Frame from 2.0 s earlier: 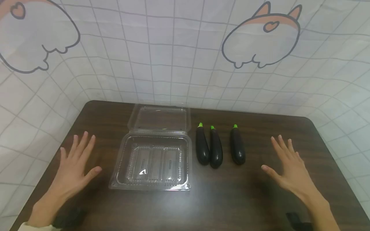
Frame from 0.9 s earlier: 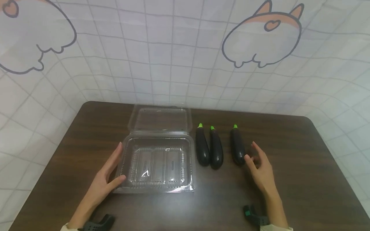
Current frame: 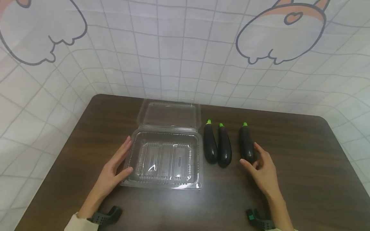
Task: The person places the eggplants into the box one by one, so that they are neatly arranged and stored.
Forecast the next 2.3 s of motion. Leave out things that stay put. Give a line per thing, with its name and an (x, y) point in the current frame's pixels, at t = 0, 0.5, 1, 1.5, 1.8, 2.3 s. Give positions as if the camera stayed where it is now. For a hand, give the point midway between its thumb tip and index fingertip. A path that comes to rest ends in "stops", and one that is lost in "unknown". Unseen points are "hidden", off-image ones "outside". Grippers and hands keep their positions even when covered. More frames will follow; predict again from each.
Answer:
dark purple eggplant with green stem: (246, 144) (246, 144) (247, 142) (243, 133) (231, 128) (209, 126)
right hand: (245, 150) (244, 149) (248, 148) (248, 142) (238, 138) (218, 135)

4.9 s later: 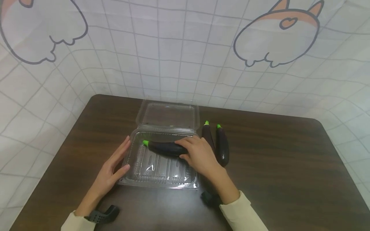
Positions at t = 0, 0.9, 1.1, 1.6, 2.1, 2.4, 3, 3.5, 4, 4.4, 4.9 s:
right hand: (178, 148) (179, 147) (179, 146) (194, 140) (214, 141) (220, 143) (225, 145) (222, 147) stops

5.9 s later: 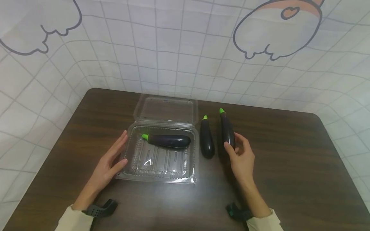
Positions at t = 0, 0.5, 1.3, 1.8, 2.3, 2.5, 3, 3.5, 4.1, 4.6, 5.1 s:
dark purple eggplant with green stem: (227, 132) (222, 126) (205, 122) (188, 124) (173, 137) (169, 143) (165, 146) (163, 150) (162, 151) stops
right hand: (228, 138) (224, 134) (209, 131) (196, 134) (182, 142) (179, 145) (174, 149) stops

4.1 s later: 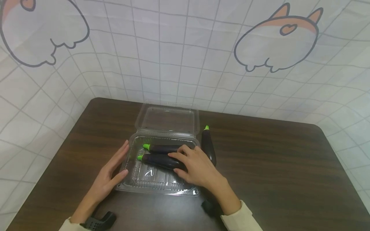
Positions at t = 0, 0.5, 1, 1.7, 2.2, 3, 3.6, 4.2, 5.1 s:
dark purple eggplant with green stem: (208, 145) (208, 145) (208, 145) (208, 145) (208, 145) (208, 145) (208, 145) (209, 153) (208, 150)
right hand: (172, 161) (172, 161) (173, 161) (173, 160) (185, 152) (214, 142) (212, 147) (208, 151) (207, 151)

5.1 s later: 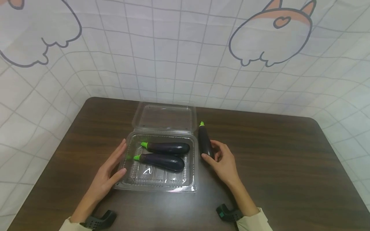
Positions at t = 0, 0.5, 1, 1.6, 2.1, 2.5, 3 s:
dark purple eggplant with green stem: (205, 142) (206, 139) (209, 131) (194, 129) (183, 131) (168, 140) (160, 148)
right hand: (205, 147) (208, 145) (211, 139) (201, 139) (191, 141) (182, 148) (174, 154)

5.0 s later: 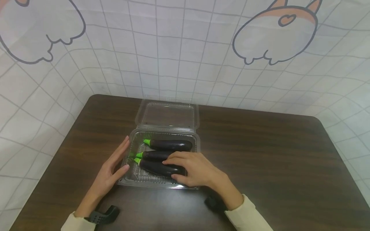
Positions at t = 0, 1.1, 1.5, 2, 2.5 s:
left hand: (131, 153) (129, 151) (121, 133) (127, 119) (132, 119)
right hand: (169, 167) (170, 162) (190, 129) (198, 122) (200, 118)

